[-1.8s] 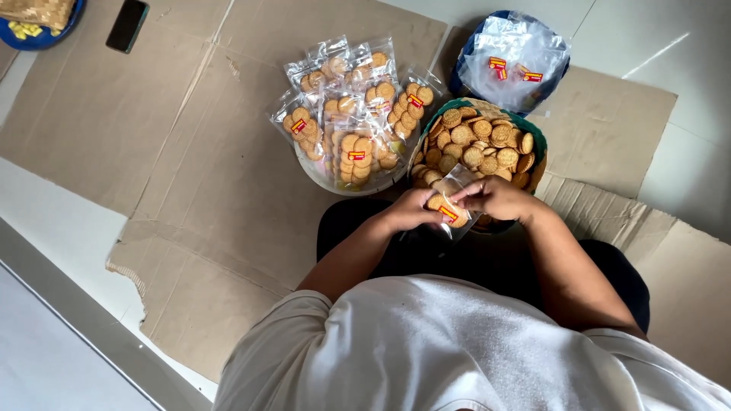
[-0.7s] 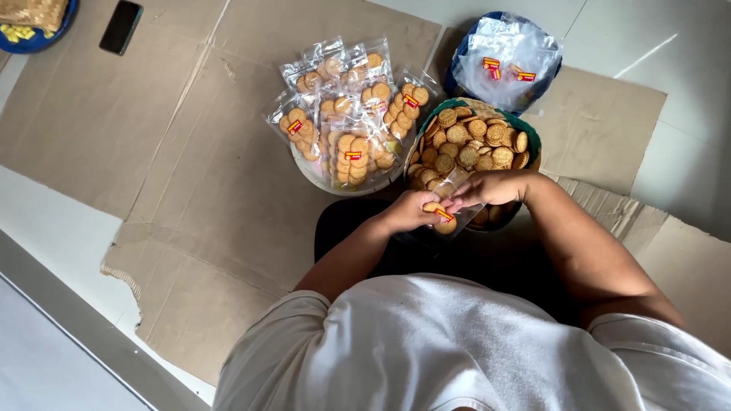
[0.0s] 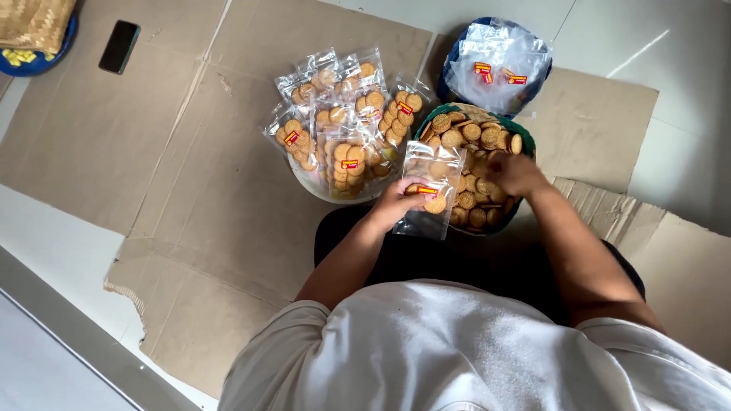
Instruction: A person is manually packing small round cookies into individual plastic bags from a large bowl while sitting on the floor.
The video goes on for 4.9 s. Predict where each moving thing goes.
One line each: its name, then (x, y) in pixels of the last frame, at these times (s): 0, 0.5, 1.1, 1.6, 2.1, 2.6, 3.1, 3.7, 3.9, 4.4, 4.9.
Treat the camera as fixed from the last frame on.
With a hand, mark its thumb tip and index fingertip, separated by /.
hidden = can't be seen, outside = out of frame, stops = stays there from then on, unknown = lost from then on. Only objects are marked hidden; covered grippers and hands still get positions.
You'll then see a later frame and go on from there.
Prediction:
clear plastic bag with red and yellow label: (428, 191) (442, 198) (444, 204) (441, 202) (443, 208) (437, 211) (432, 189) (437, 202) (445, 198) (448, 179) (439, 168)
small round cookie: hidden hidden (462, 179) (442, 190) (438, 203) (433, 204) (424, 184) (432, 195) (447, 187) (457, 176) (512, 157)
left hand: (431, 196)/(429, 182) (439, 210)/(441, 195) (442, 218)/(444, 203) (442, 215)/(440, 203) (443, 225)/(443, 211) (441, 214)/(439, 198) (427, 197)/(426, 182) (438, 214)/(438, 196) (422, 187)/(433, 174) (427, 185)/(418, 174) (418, 176)/(409, 171)
right hand: (481, 180)/(487, 168) (492, 173)/(491, 167) (471, 179)/(472, 170) (459, 202)/(453, 182) (458, 208)/(446, 192) (452, 196)/(438, 190) (465, 171)/(464, 147) (454, 188)/(456, 174) (475, 182)/(480, 175) (476, 178)/(477, 177) (522, 160)/(519, 155)

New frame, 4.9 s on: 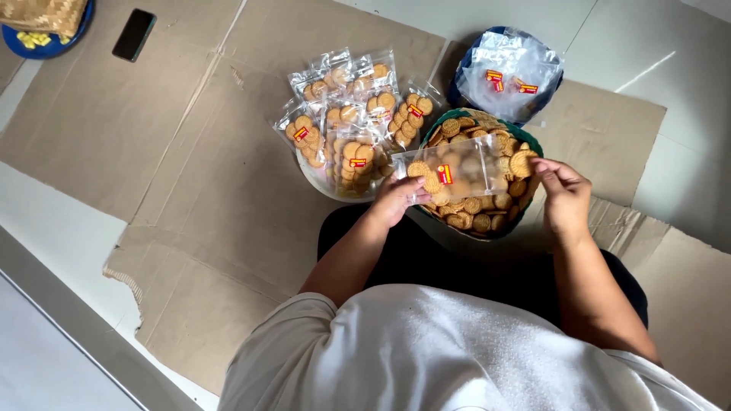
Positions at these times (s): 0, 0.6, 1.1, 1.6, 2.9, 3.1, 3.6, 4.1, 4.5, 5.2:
clear plastic bag with red and yellow label: (447, 171) (445, 174) (446, 174) (464, 173) (466, 192) (469, 198) (464, 197) stops
small round cookie: (522, 163) (502, 186) (492, 191) hidden hidden hidden hidden hidden hidden hidden
left hand: (425, 179)/(416, 172) (423, 179)/(413, 176) (427, 178)/(421, 173) (441, 195)/(407, 150) (420, 171)/(422, 182) (429, 179)/(451, 194) (460, 230)/(452, 185) (454, 219)/(450, 192) (449, 210)/(433, 165) (447, 199)/(441, 183)
right hand: (532, 166)/(529, 161) (491, 186)/(496, 170) (471, 203)/(476, 178) (496, 179)/(497, 176) (490, 185)/(474, 178) (490, 186)/(477, 181) (472, 186)/(478, 188) (474, 205)/(471, 204) (474, 212)/(473, 199) (469, 214)/(470, 212)

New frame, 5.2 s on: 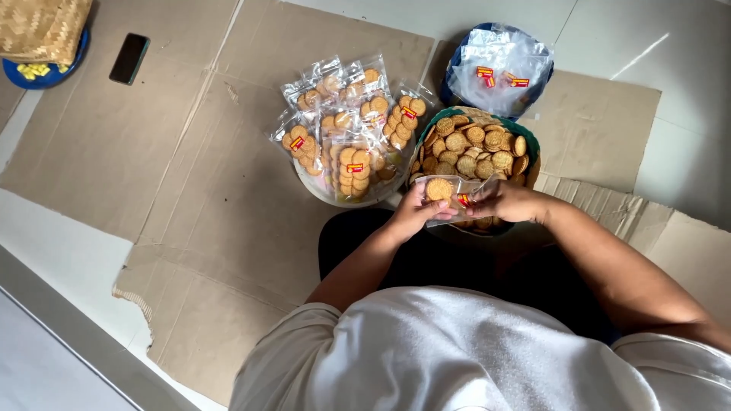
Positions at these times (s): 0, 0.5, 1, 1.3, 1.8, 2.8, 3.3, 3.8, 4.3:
clear plastic bag with red and yellow label: (458, 200) (460, 203) (459, 213) (458, 191) (462, 184) (457, 177) (442, 159) (444, 162) (436, 157)
left hand: (446, 201)/(439, 184) (444, 199)/(441, 184) (448, 205)/(449, 192) (433, 187)/(431, 179) (441, 196)/(434, 170) (429, 184)/(420, 172) (414, 176)/(407, 168) (412, 176)/(405, 169) (407, 173)/(401, 167)
right hand: (469, 214)/(470, 212) (469, 215)/(472, 219) (470, 233)/(471, 229) (480, 196)/(471, 189) (492, 169)/(483, 172) (494, 176)/(483, 174) (527, 145)/(518, 144) (498, 196)/(496, 180) (542, 150)/(539, 144)

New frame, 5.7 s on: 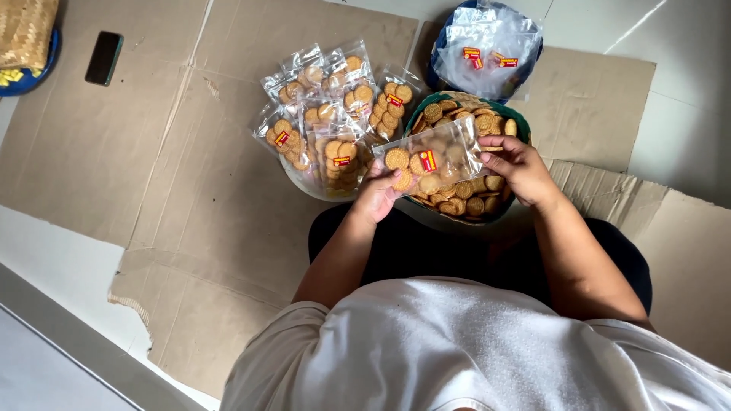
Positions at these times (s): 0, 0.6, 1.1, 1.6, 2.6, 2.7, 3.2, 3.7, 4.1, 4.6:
clear plastic bag with red and yellow label: (428, 160) (436, 175) (436, 176) (438, 174) (437, 175) (437, 176) (439, 182) (429, 161) (427, 165) (423, 163)
small round cookie: (475, 159) (434, 176) (429, 179) (430, 174) (426, 177) (425, 179) (421, 190) (408, 176) stops
left hand: (398, 168)/(391, 157) (412, 179)/(402, 159) (412, 178)/(401, 163) (412, 177)/(404, 164) (414, 172)/(404, 166) (412, 172)/(403, 166) (413, 175)/(407, 170) (397, 165)/(393, 155) stops
right hand: (484, 154)/(483, 139) (447, 190)/(448, 171) (448, 194)/(446, 176) (454, 188)/(447, 169) (452, 190)/(447, 172) (457, 192)/(448, 173) (464, 204)/(447, 186) (501, 145)/(500, 141) (458, 183)/(450, 173) (473, 175)/(476, 174)

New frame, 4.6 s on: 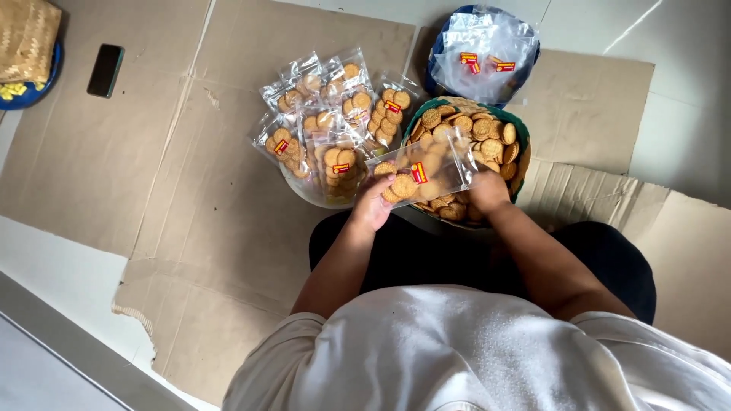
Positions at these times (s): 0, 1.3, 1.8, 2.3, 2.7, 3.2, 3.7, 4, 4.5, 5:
clear plastic bag with red and yellow label: (420, 170) (427, 176) (431, 184) stops
small round cookie: (403, 185) (406, 189) (414, 193) (414, 196) (417, 194) (417, 196) (420, 197) stops
small round cookie: hidden (456, 178) (439, 186) (442, 187) (437, 177) (434, 178) (435, 176) (438, 177) (436, 178) (432, 184)
left hand: (394, 174)/(392, 161) (399, 178)/(394, 163) (412, 184)/(405, 166) (415, 187)/(407, 168) (413, 186)/(406, 169) (415, 186)/(407, 169) (419, 190)/(411, 173) (422, 194)/(411, 175) (423, 195)/(414, 176) (421, 194)/(408, 173)
right hand: (471, 181)/(475, 179) (476, 166)/(471, 161) (452, 198)/(449, 173) (445, 191)/(450, 185) (448, 183)/(447, 176) (445, 183)/(445, 183) (443, 176)/(445, 177) (450, 172)/(450, 175) (447, 179)/(448, 175) (436, 190)/(444, 179)

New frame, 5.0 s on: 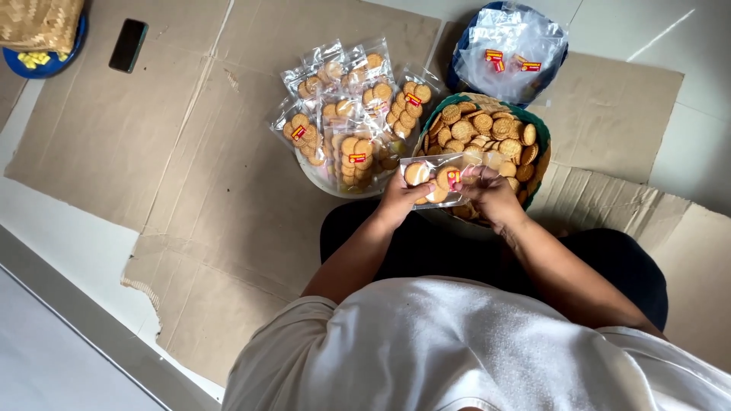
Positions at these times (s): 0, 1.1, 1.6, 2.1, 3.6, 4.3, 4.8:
clear plastic bag with red and yellow label: (451, 179) (451, 178) (444, 179) (443, 171) (429, 156) (424, 160) (427, 164)
small round cookie: (448, 178) (437, 175) (430, 174) (424, 168) (411, 158) (405, 160) (408, 164)
left hand: (435, 188)/(423, 166) (430, 186)/(426, 180) (432, 182)/(424, 175) (422, 177)/(415, 167) (409, 166)/(404, 159) (403, 170)/(398, 162) (406, 174)/(402, 163)
right hand: (452, 185)/(460, 174) (453, 185)/(456, 174) (456, 189)/(453, 177) (489, 170)/(493, 158) (466, 211)/(467, 214) (524, 143)/(524, 134) (518, 141)/(530, 133)

